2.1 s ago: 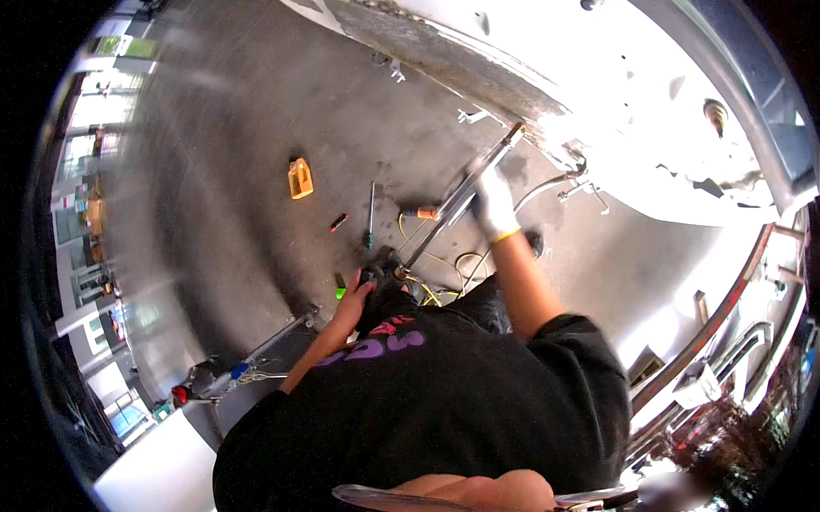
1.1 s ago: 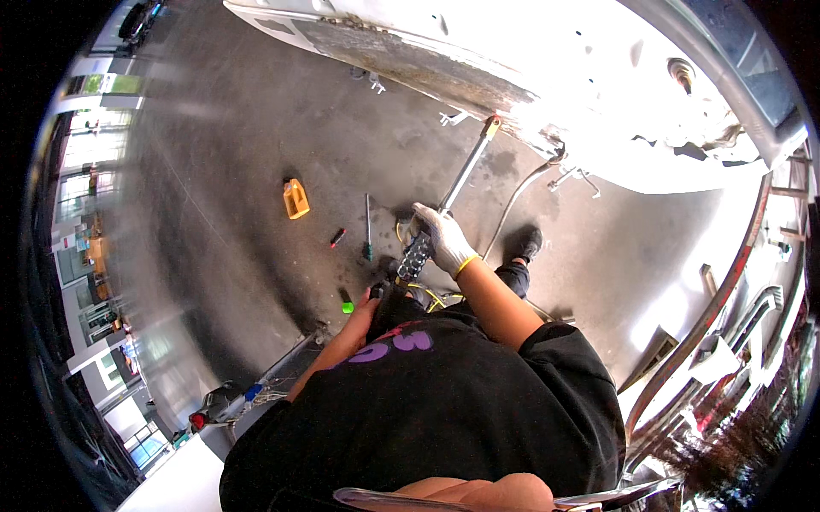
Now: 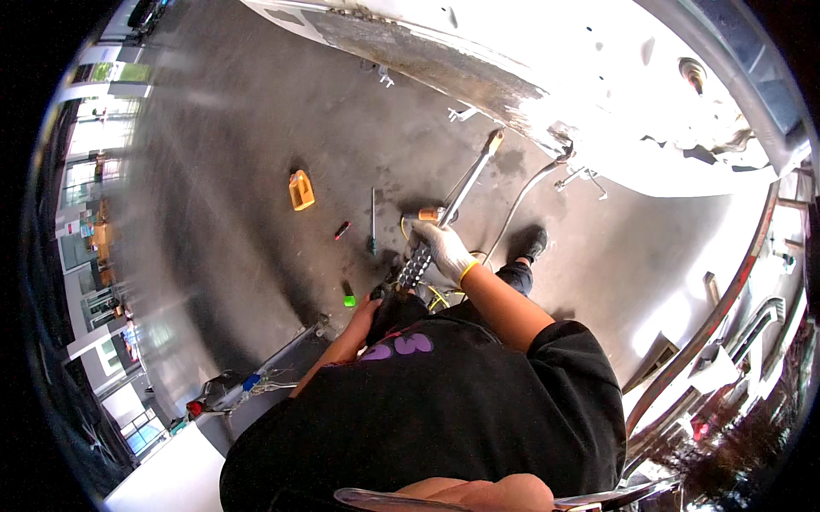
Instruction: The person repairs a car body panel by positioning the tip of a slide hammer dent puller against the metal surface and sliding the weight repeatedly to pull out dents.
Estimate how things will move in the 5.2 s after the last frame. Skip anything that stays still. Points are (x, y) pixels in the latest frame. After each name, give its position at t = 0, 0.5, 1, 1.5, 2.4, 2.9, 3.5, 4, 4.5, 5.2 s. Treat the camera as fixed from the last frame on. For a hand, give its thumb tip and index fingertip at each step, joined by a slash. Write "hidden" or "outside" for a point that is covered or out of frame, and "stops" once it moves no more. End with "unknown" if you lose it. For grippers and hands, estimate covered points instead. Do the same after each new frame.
slide hammer dent puller: (439, 225) (441, 214) (440, 215) (413, 290) (440, 209) (436, 219) (434, 229) (443, 206) (435, 221) (443, 215)
left hand: (378, 299)/(381, 290) (385, 292)/(391, 285) (378, 290)/(372, 280) (362, 332)/(355, 321) (381, 290)/(385, 288) (377, 284)/(369, 273) (373, 296)/(371, 282) (378, 285)/(376, 278) (376, 284)/(366, 276) (380, 285)/(375, 278)
right hand: (418, 223)/(415, 234) (419, 204)/(416, 221) (418, 212)/(412, 215) (378, 299)/(377, 300) (418, 202)/(414, 210) (445, 163)/(442, 174) (415, 219)/(409, 231) (425, 192)/(423, 209) (466, 132)/(467, 152) (427, 200)/(421, 216)

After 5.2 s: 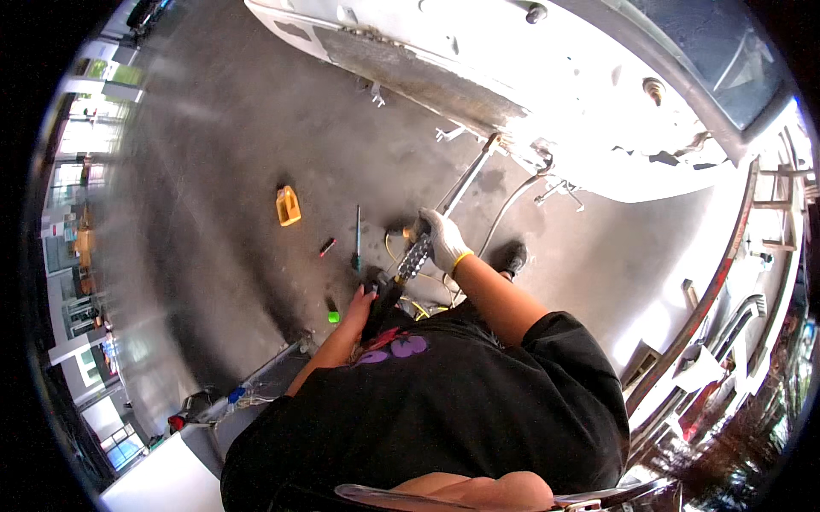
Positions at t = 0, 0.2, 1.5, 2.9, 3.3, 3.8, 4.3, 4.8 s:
slide hammer dent puller: (437, 225) (438, 222) (417, 275) (427, 224) (416, 248) (422, 228) stops
left hand: (375, 291)/(369, 286) (378, 290)/(372, 285) (365, 306)/(356, 295) (376, 295)/(368, 285) (368, 310)/(361, 301) (372, 296)/(374, 290) (375, 285)/(381, 282) (365, 287)/(359, 285)
right hand: (424, 209)/(419, 224) (426, 208)/(422, 225) (399, 271)/(395, 273) (412, 210)/(407, 220) (397, 252)/(393, 255) (406, 215)/(402, 226) (406, 206)/(400, 215) (428, 171)/(425, 184)

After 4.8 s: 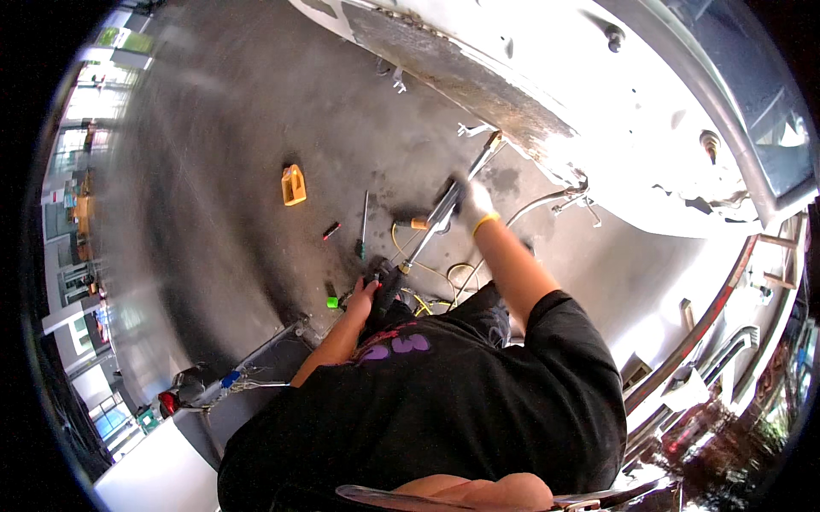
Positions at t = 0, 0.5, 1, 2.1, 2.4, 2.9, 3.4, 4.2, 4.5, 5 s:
slide hammer dent puller: (437, 223) (424, 261) (437, 222) (444, 223) (431, 259) (447, 227) (442, 220) (423, 286) (442, 232) (443, 222)
left hand: (372, 279)/(366, 274) (352, 308)/(349, 298) (378, 284)/(381, 281) (381, 278)/(373, 270) (379, 296)/(373, 282) (389, 288)/(390, 282) (386, 281)/(384, 276) (366, 323)/(360, 314) (382, 295)/(377, 288) (388, 283)/(389, 278)
right hand: (454, 170)/(449, 182) (407, 257)/(400, 260) (425, 207)/(420, 219) (440, 199)/(437, 205) (422, 247)/(416, 251) (434, 211)/(427, 221) (434, 204)/(426, 215) (409, 269)/(407, 276) (429, 220)/(425, 230) (435, 204)/(429, 216)

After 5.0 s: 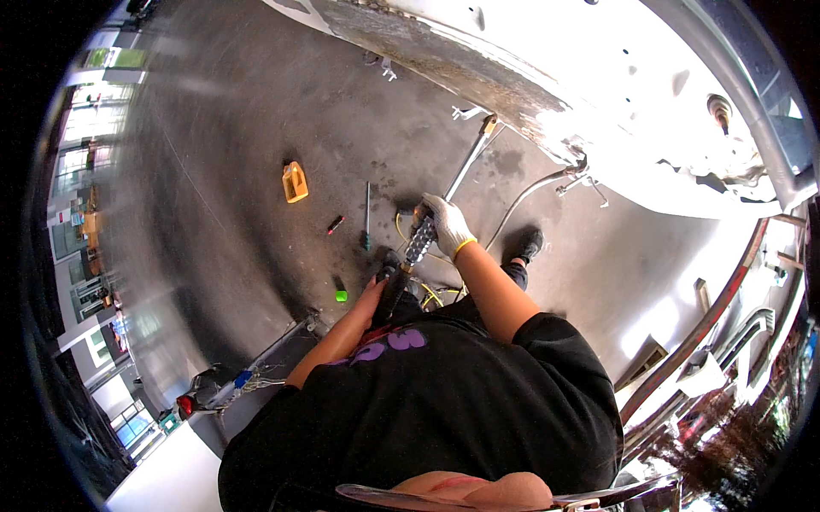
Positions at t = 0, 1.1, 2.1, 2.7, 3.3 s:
slide hammer dent puller: (438, 211) (419, 257) (433, 213) (413, 273) (435, 217)
left hand: (387, 278)/(389, 273) (373, 293)/(378, 288) (383, 276)/(388, 273) (368, 302)/(370, 294) (382, 288)/(389, 286)
right hand: (427, 194)/(420, 207) (397, 246)/(393, 260) (423, 195)/(422, 206) (396, 256)/(391, 258) (427, 195)/(421, 212)

